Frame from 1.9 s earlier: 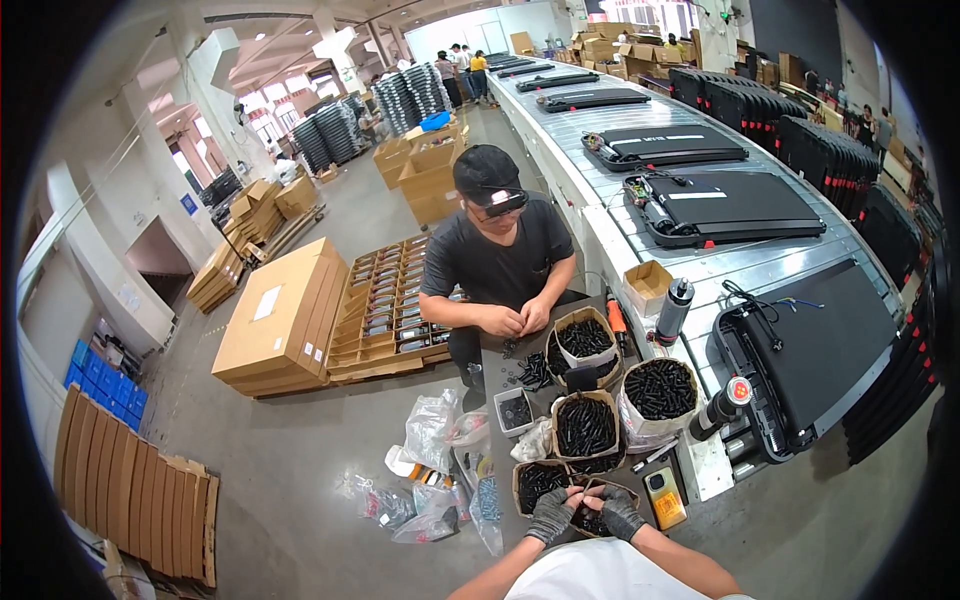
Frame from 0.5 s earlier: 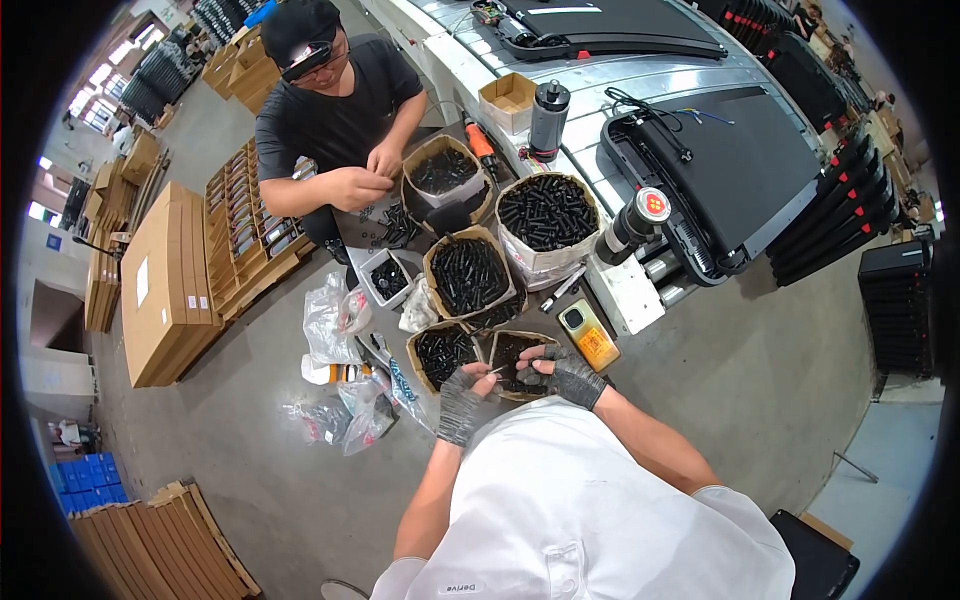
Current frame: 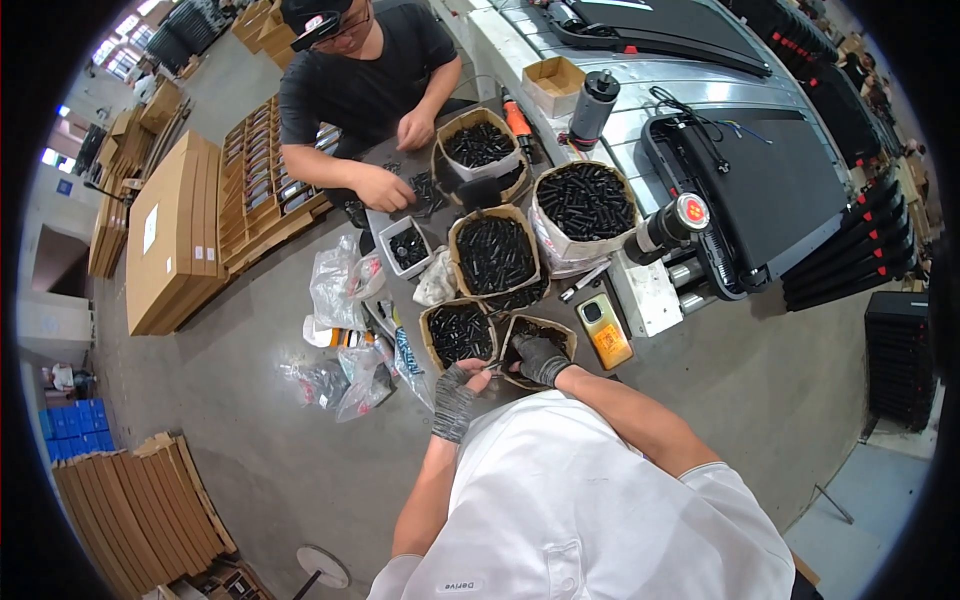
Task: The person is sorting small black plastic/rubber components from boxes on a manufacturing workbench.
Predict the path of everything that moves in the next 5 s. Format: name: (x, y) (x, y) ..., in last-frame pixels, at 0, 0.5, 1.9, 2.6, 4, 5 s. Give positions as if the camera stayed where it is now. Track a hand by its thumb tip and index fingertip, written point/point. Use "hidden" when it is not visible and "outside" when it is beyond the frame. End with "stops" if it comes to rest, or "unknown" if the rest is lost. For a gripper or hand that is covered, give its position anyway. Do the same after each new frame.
black bolt: (489, 366) (489, 366) (517, 359) (518, 356) (519, 341) (503, 351)
left hand: (486, 372)/(484, 365) (485, 371)/(483, 363) (514, 366)/(512, 358) (505, 358)/(508, 353) (509, 346)/(512, 340) (497, 354)/(499, 349)
right hand: (515, 362)/(516, 348) (530, 357)/(527, 360) (534, 362)/(520, 351) (533, 354)/(528, 350) (535, 352)/(529, 347) (546, 358)/(529, 351)

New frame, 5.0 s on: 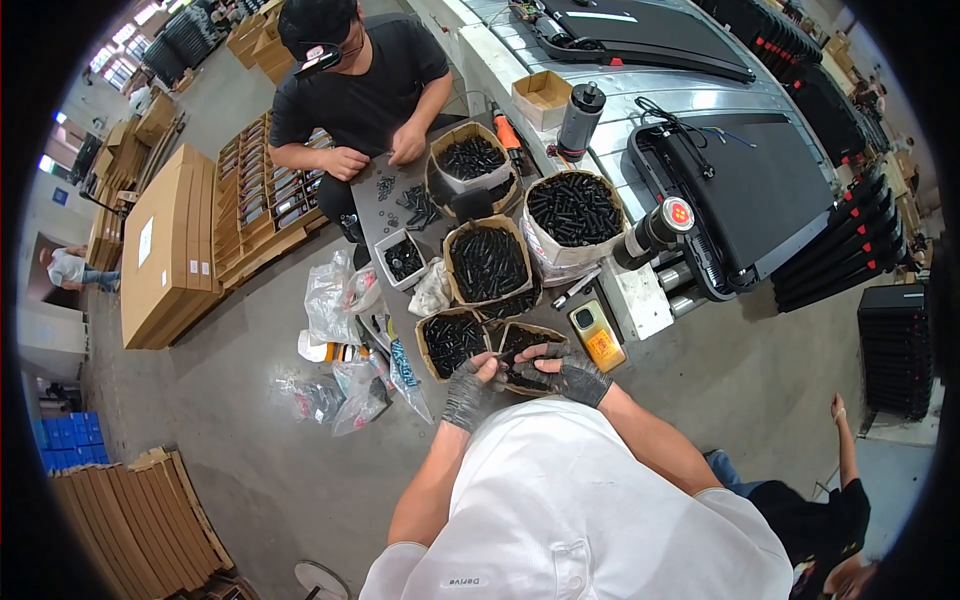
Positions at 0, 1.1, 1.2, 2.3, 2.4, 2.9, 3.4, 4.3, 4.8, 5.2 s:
black bolt: (499, 357) (519, 359) (520, 358) (510, 351) (505, 349) (504, 351) (509, 352) (514, 339) stops
small black washers: (526, 363) (531, 366) (532, 367) (533, 357) (531, 358) (533, 356) (540, 354) (524, 346) stops
left hand: (494, 360)/(496, 356) (512, 363)/(515, 357) (511, 363)/(515, 358) (505, 358)/(512, 351) (501, 356)/(507, 351) (498, 356)/(504, 352) (501, 358)/(506, 354) (508, 346)/(508, 338) (510, 341)/(511, 334) (509, 337)/(509, 330)
right hand: (542, 362)/(525, 356) (532, 355)/(537, 382) (532, 354)/(538, 381) (539, 344)/(535, 365) (547, 341)/(537, 356) (545, 355)/(532, 346) (544, 352)/(538, 347) (522, 351)/(523, 347) (526, 343)/(527, 340) (520, 349)/(522, 337)

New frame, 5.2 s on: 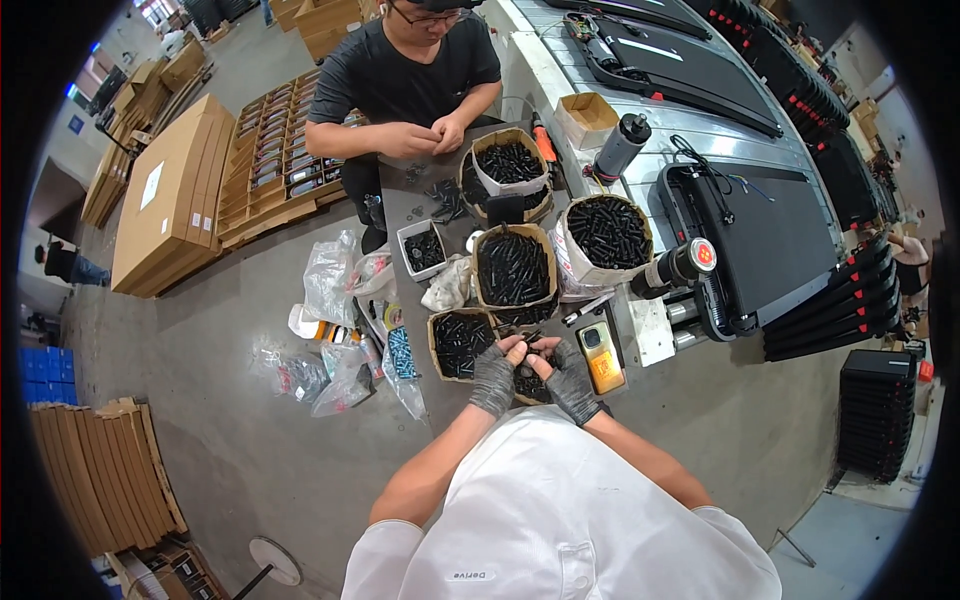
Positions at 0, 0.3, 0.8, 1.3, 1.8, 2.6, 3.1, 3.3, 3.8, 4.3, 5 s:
black bolt: (530, 342) (533, 339) (536, 342) (522, 359) (524, 340) (491, 250) (503, 228) hidden hidden hidden hidden
small black washers: (537, 351) (543, 346) (545, 348) hidden hidden (530, 342) (537, 346) (540, 347) (553, 356) (560, 370) (560, 372)
left hand: (521, 344)/(521, 338) (523, 346)/(525, 339) (535, 359)/(534, 339) (526, 376)/(530, 363) (528, 353)/(526, 342) (498, 263)/(498, 257) (506, 236)/(506, 230) (504, 233)/(505, 228) (453, 318)/(452, 308) (478, 350)/(475, 321) (472, 348)/(468, 339)
right hand: (532, 358)/(536, 347) (543, 348)/(543, 343) (545, 349)/(544, 342) (533, 367)/(529, 359) (536, 344)/(521, 343) (540, 330)/(516, 335) (549, 335)/(528, 338) (550, 337)/(530, 339) (564, 350)/(551, 344) (572, 364)/(558, 361) (568, 363)/(555, 361)

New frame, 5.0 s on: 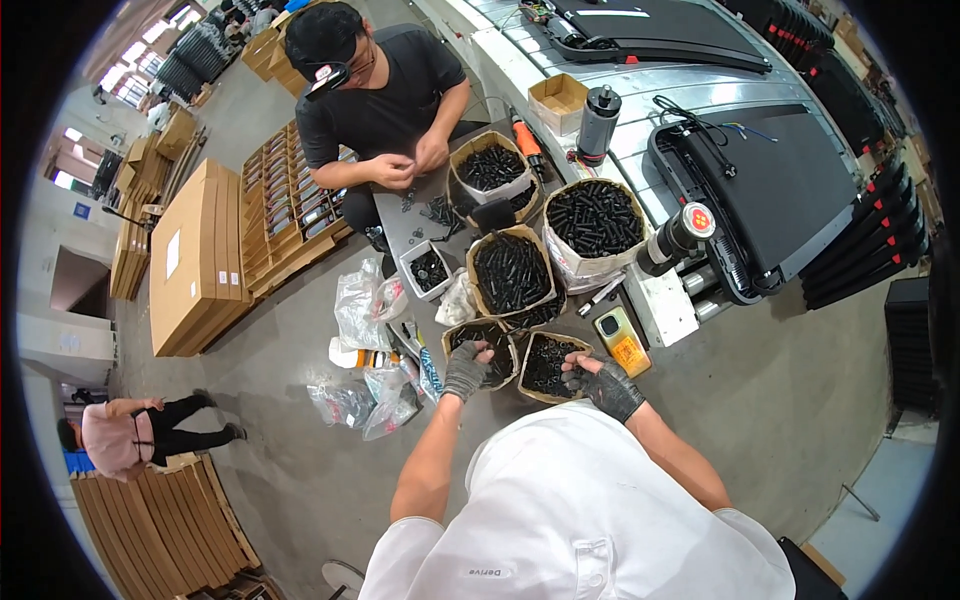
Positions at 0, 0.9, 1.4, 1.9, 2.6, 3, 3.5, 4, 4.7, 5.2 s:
black bolt: (486, 348) (522, 362) (528, 371) (541, 367) (543, 366) (537, 362) (531, 346) (509, 340) (494, 363) (496, 363)
small black washers: (574, 367) (543, 364) (557, 365) (557, 363) (558, 360) (555, 357) (544, 350) (543, 343) (546, 355) (548, 362)
left hand: (489, 356)/(485, 348) (520, 366)/(520, 359) (529, 375)/(529, 369) (542, 372)/(544, 370) (541, 371)/(544, 367) (534, 364)/(541, 361) (525, 349)/(528, 342) (501, 345)/(508, 339) (491, 363)/(495, 358) (495, 363)/(498, 357)
right hand: (581, 358)/(569, 357) (558, 358)/(542, 354) (568, 367)/(555, 351) (567, 364)/(552, 350) (563, 363)/(554, 359) (558, 367)/(552, 352) (545, 356)/(545, 342) (544, 353)/(542, 347) (546, 364)/(540, 356) (548, 362)/(548, 357)

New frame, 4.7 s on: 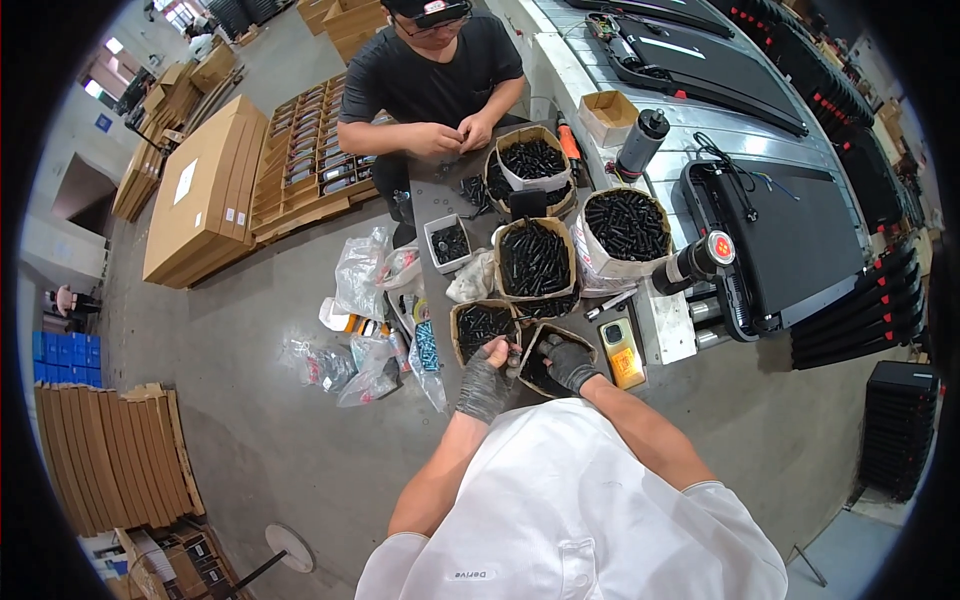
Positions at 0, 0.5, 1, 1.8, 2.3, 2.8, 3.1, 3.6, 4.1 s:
black bolt: (507, 342) (507, 343) (526, 340) (532, 337) (536, 336) (555, 283) (546, 213) hidden hidden
left hand: (504, 342)/(508, 338) (506, 343)/(509, 339) (515, 340)/(519, 334) (522, 340)/(525, 333) (530, 344)/(533, 333) (525, 342)/(526, 328) (503, 351)/(506, 344) (485, 352)/(487, 345) (493, 353)/(498, 334)
right hand: (547, 360)/(543, 351) (553, 356)/(553, 352) (543, 348)/(541, 342) (535, 359)/(540, 340) (547, 341)/(547, 330) (560, 287)/(557, 279) (554, 214)/(550, 215) (553, 208)/(550, 203) (556, 340)/(547, 322)

